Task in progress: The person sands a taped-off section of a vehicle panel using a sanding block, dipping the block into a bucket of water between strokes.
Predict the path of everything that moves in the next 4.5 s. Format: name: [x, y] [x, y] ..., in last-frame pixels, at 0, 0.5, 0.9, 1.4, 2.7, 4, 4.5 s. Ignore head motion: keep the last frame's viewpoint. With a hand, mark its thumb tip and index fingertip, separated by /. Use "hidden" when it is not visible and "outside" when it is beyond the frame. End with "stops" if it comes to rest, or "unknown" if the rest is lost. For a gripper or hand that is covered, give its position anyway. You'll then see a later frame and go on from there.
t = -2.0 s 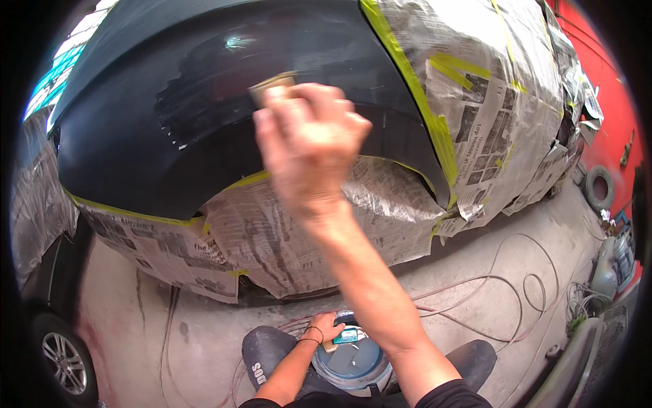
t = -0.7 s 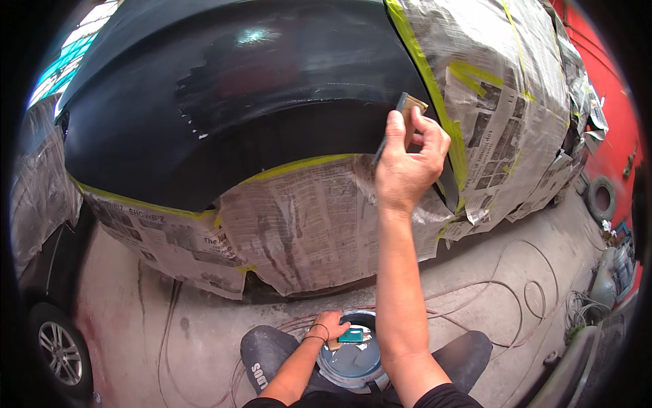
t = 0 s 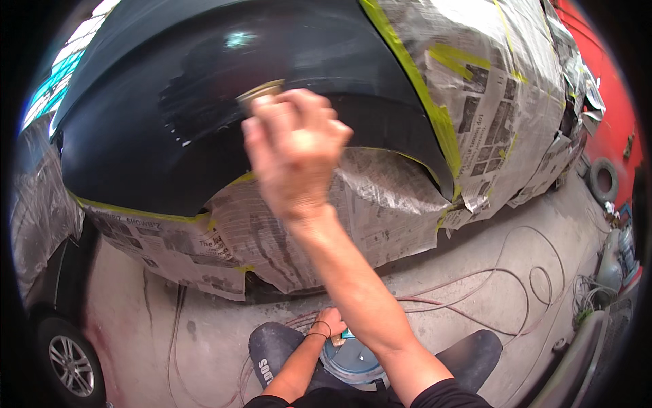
sanding block wrapped in sandpaper: [264, 102] [387, 88] [386, 93] [397, 118] [327, 104] [369, 92] [356, 56]
right hand: [259, 123]/[265, 106] [368, 88]/[383, 75] [368, 97]/[385, 83] [377, 120]/[394, 108] [312, 112]/[323, 97] [357, 102]/[368, 85] [366, 76]/[361, 61]

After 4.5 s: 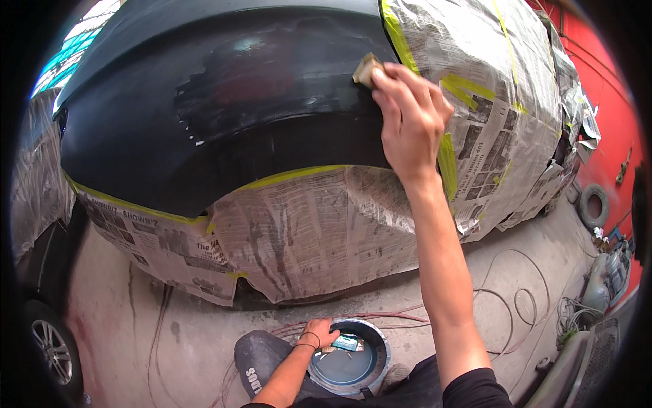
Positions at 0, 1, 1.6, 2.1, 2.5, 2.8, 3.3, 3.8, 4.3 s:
sanding block wrapped in sandpaper: [371, 74] [312, 93] [246, 57] [238, 66] [241, 54] [241, 41] [255, 45] [255, 54] [262, 66]
right hand: [377, 95]/[375, 80] [333, 102]/[317, 93] [269, 57]/[250, 55] [263, 68]/[246, 64] [266, 60]/[251, 54] [259, 43]/[246, 40] [275, 51]/[266, 45] [278, 55]/[264, 54] [291, 68]/[271, 67]

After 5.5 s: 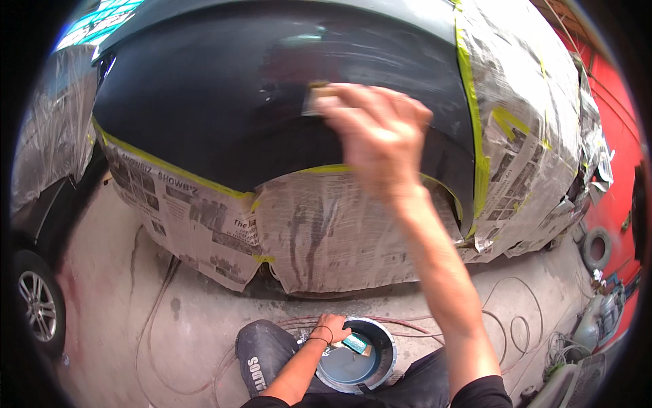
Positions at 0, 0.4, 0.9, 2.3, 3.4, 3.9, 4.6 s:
sanding block wrapped in sandpaper: [320, 100] [435, 108] [414, 91] [403, 94] [391, 278] [349, 361] [357, 318]
left hand: [349, 330]/[341, 321] [348, 331]/[341, 322] [346, 330]/[340, 322] [348, 332]/[341, 320] [353, 331]/[353, 318] [333, 364]/[332, 362] [353, 311]/[344, 297]
right hand: [337, 118]/[329, 109] [427, 123]/[425, 113] [401, 96]/[411, 82] [386, 87]/[402, 89] [386, 282]/[392, 276] [357, 359]/[359, 358] [357, 308]/[345, 315]

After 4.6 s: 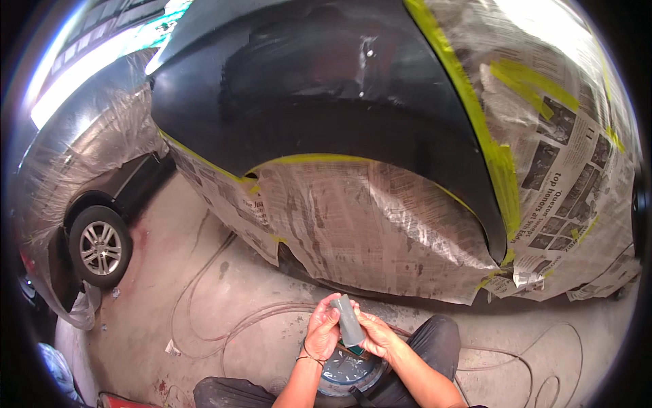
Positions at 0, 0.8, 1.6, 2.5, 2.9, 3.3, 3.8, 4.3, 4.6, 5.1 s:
sanding block wrapped in sandpaper: [348, 320] [336, 256] [296, 160] [432, 103] [440, 110] [435, 91] [445, 113] [304, 106] [360, 92] [305, 73]
left hand: [337, 310]/[341, 294] [349, 259]/[337, 243] [311, 166]/[291, 148] [426, 111]/[417, 98] [438, 118]/[433, 106] [436, 107]/[433, 95] [449, 132]/[447, 120] [327, 97]/[306, 98] [372, 99]/[353, 94] [328, 82]/[312, 71]
right hand: [356, 311]/[344, 314] [347, 111]/[384, 54] [361, 312]/[365, 301] [359, 317]/[366, 318] [355, 317]/[363, 319] [354, 317]/[362, 320] [351, 318]/[357, 320] [355, 319]/[362, 321] stops

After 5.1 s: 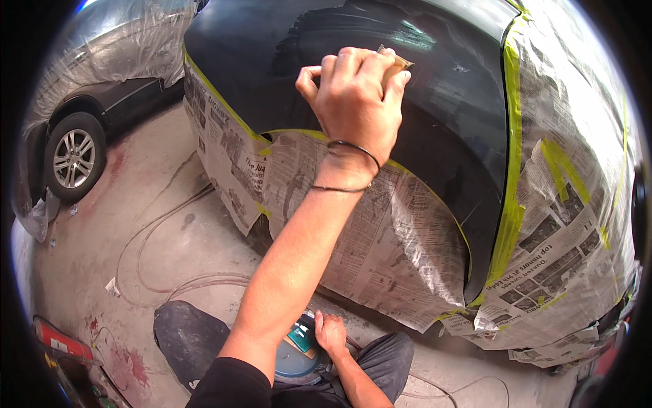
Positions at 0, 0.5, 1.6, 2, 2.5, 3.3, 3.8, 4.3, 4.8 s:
sanding block wrapped in sandpaper: [392, 65] [444, 93] [462, 66] [394, 66] [429, 95] [354, 85] [419, 98] [379, 76] [395, 93]
left hand: [408, 84]/[402, 67] [442, 99]/[438, 83] [460, 76]/[452, 63] [407, 79]/[394, 65] [418, 107]/[414, 92] [343, 87]/[358, 81] [408, 100]/[415, 101] [361, 80]/[380, 74] [375, 93]/[392, 89]
right hand: [318, 313]/[321, 318] [319, 316]/[320, 318] [302, 316]/[304, 309] [298, 316]/[306, 307] [299, 314]/[310, 308] [320, 302]/[323, 316] stops

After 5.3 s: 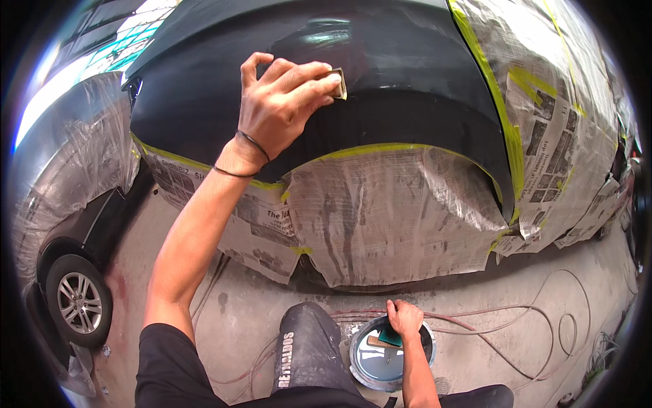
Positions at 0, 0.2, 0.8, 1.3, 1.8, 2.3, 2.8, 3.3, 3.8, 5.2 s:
sanding block wrapped in sandpaper: [335, 85] [348, 39] [335, 48] [345, 71] [375, 69] [301, 99] [326, 49] [378, 28] [405, 28] [409, 41]
left hand: [330, 91]/[337, 80] [341, 55]/[348, 47] [331, 55]/[339, 47] [336, 78]/[353, 66] [366, 75]/[378, 66] [297, 106]/[302, 94] [316, 56]/[326, 45] [360, 33]/[371, 32] [385, 31]/[394, 33] [392, 44]/[401, 42]

